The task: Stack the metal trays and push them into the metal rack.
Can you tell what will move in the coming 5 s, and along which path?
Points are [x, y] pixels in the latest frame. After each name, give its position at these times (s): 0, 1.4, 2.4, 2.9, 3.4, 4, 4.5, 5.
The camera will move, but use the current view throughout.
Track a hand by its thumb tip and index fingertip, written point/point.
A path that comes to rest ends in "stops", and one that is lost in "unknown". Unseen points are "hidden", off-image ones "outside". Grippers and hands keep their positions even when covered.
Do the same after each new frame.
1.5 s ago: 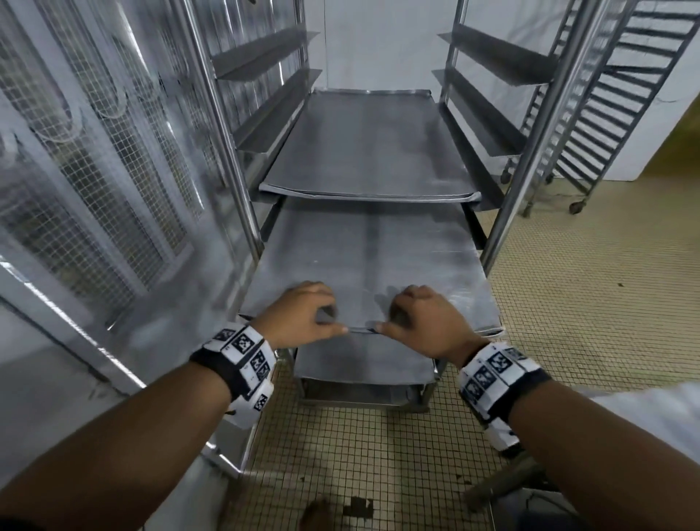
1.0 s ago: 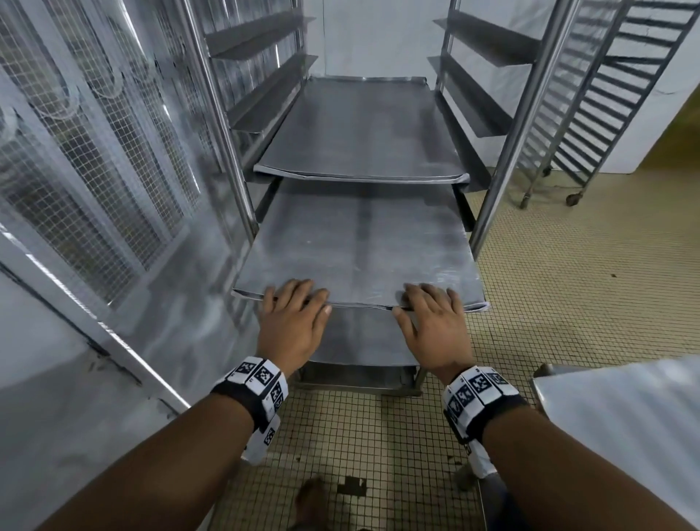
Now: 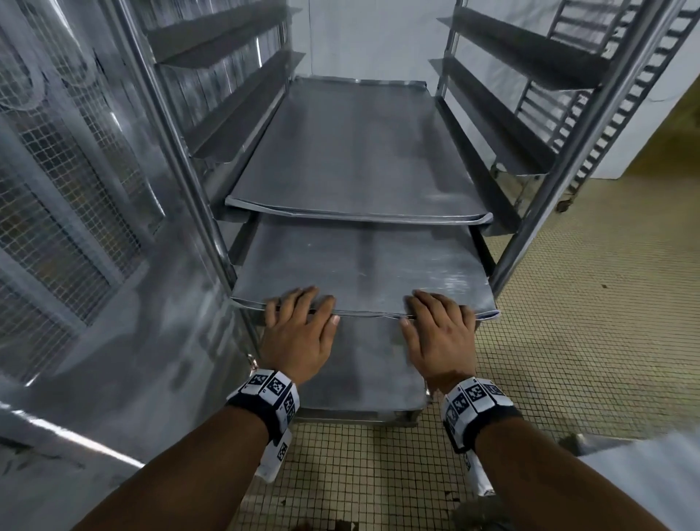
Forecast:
flat metal tray: [364, 263] [424, 253] hidden hidden hidden hidden hidden hidden
left hand: [331, 317]/[328, 302] [596, 471]/[574, 451] [662, 493]/[643, 463] outside/[697, 491] outside outside outside outside
right hand: [406, 320]/[411, 302] outside outside outside unknown

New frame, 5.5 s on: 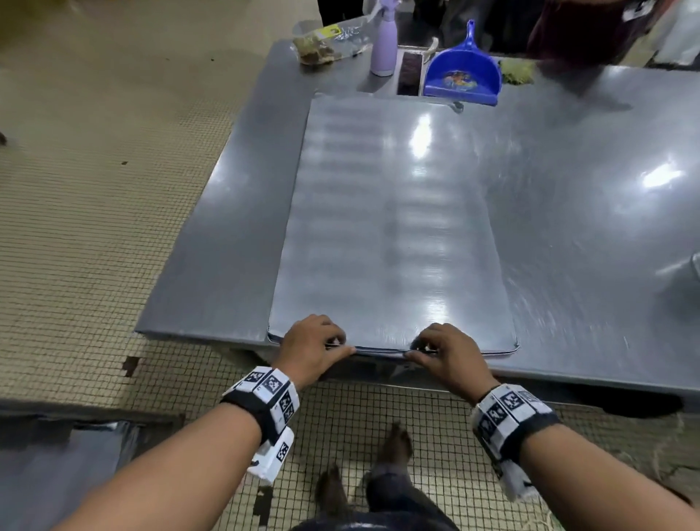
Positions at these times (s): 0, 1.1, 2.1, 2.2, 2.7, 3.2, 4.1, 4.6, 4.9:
flat metal tray: [392, 214] [431, 263] [444, 293] [440, 293] [436, 312] [440, 333] [445, 326] [474, 291] [478, 282]
left hand: [357, 347]/[344, 344] [341, 401]/[309, 374] [355, 394]/[340, 381] [350, 396]/[331, 375] [329, 419]/[315, 379] [332, 412]/[308, 379] [322, 359]/[318, 358] [361, 336]/[354, 349] [389, 362]/[368, 364]
right hand: [402, 355]/[413, 355] [526, 396]/[560, 360] [578, 378]/[590, 357] [575, 381]/[588, 355] [565, 426]/[581, 386] [561, 414]/[561, 401] [581, 366]/[584, 368] [592, 297]/[605, 315] [581, 261]/[592, 270]

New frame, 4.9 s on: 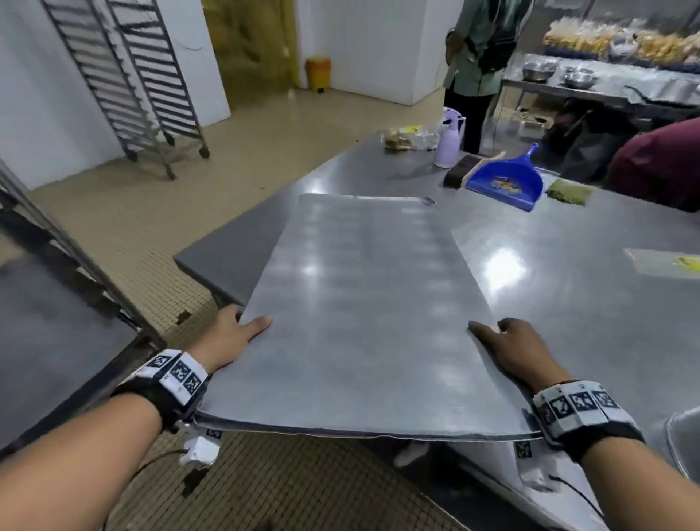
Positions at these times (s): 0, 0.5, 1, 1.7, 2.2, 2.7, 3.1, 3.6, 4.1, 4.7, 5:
flat metal tray: [366, 296] [291, 302] [271, 317] [181, 438] [15, 468] outside outside outside outside outside outside
left hand: [269, 317]/[259, 315] [180, 359]/[161, 370] [143, 413]/[127, 427] outside outside outside outside outside outside outside outside
right hand: [471, 322]/[494, 343] [397, 287]/[421, 303] [381, 281]/[406, 294] [303, 339]/[338, 336] [183, 345]/[222, 341] [108, 329]/[157, 321] [83, 322]/[126, 318] [63, 284]/[91, 284] [36, 269]/[65, 267] [30, 275]/[55, 274] [23, 269]/[55, 268]

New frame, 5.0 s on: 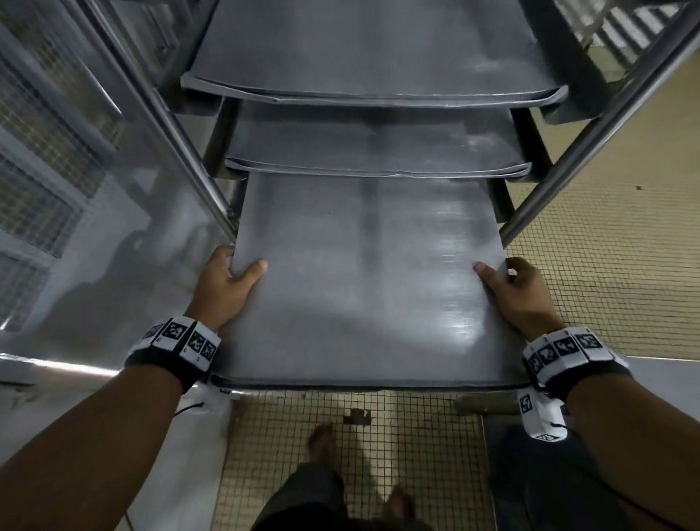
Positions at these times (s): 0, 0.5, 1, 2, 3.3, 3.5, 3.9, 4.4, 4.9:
flat metal tray: [369, 268] [373, 259] [377, 264] [378, 260] [365, 202] [366, 198] [370, 202] stops
tall metal tray rack: [372, 99] [372, 99] [372, 99] [372, 99] [372, 99] [372, 99] [372, 99] outside outside
left hand: [263, 262]/[248, 254] [269, 243]/[256, 236] [267, 302]/[245, 272] [364, 343]/[351, 302] [352, 229]/[346, 205] [355, 218]/[346, 196] [309, 273]/[291, 255] outside outside
right hand: [477, 262]/[490, 268] [480, 244]/[491, 248] [480, 298]/[499, 276] [394, 338]/[401, 297] [382, 228]/[384, 206] [384, 216]/[381, 203] [458, 267]/[460, 261] outside outside

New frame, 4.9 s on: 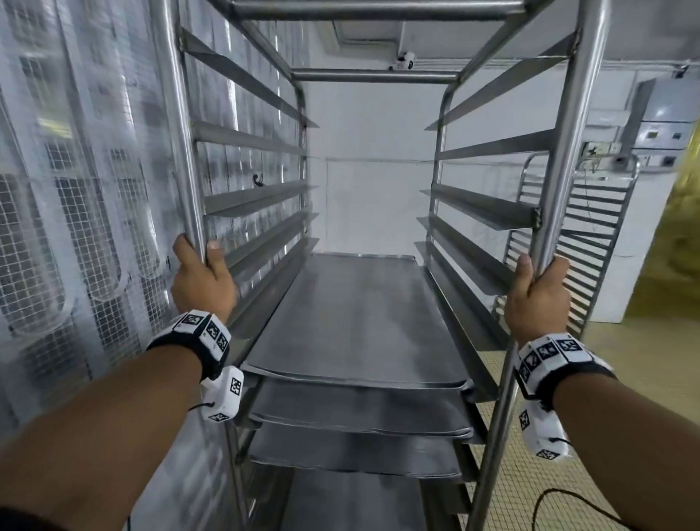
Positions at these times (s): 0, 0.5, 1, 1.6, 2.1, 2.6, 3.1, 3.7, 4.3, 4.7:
flat metal tray: [361, 407] [363, 383] [375, 346] [404, 310] [393, 287] [378, 266] [376, 253] [380, 242] [378, 237] [377, 234]
flat metal tray: [353, 452] [357, 423] [368, 379] [400, 337] [389, 309] [374, 284] [373, 269] [378, 256] [376, 249] [374, 247]
tall metal tray rack: [366, 285] [368, 274] [381, 260] [396, 246] [385, 237] [377, 226] [376, 218] [379, 213] stops
left hand: [208, 243]/[181, 237] [231, 234]/[208, 230] [272, 226]/[257, 222] [330, 215]/[313, 212] [330, 206]/[317, 204] [327, 199]/[317, 197] [331, 194]/[324, 195] [342, 190]/[334, 192] stops
right hand: [528, 260]/[541, 274] [512, 247]/[522, 264] [500, 246]/[507, 258] [496, 223]/[504, 234] [468, 216]/[475, 222] [439, 207]/[445, 212] [428, 202]/[431, 207] [425, 197]/[428, 201] [420, 195]/[423, 199] [417, 194]/[421, 198]

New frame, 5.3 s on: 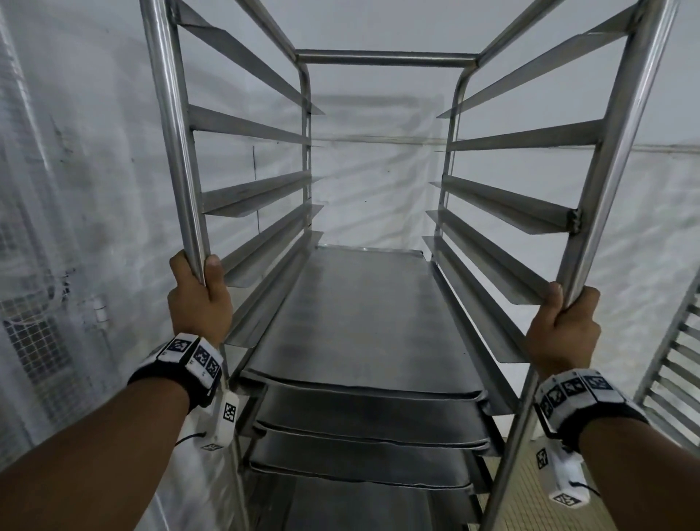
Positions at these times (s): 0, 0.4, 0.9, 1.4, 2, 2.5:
flat metal tray: [370, 418] [382, 396] [382, 386] [377, 376] [371, 356] [369, 359]
flat metal tray: [360, 461] [375, 435] [374, 422] [369, 409] [363, 384] [360, 389]
tall metal tray rack: [372, 282] [382, 275] [381, 271] [378, 266] [371, 259] [371, 258]
left hand: [207, 258]/[193, 261] [229, 251]/[214, 252] [238, 248]/[222, 248] [238, 242]/[222, 243] [248, 234]/[231, 233] [251, 234]/[230, 235]
right hand: [562, 287]/[571, 302] [555, 275]/[562, 289] [551, 270]/[557, 285] [537, 266]/[544, 280] [521, 257]/[528, 270] [513, 255]/[522, 271]

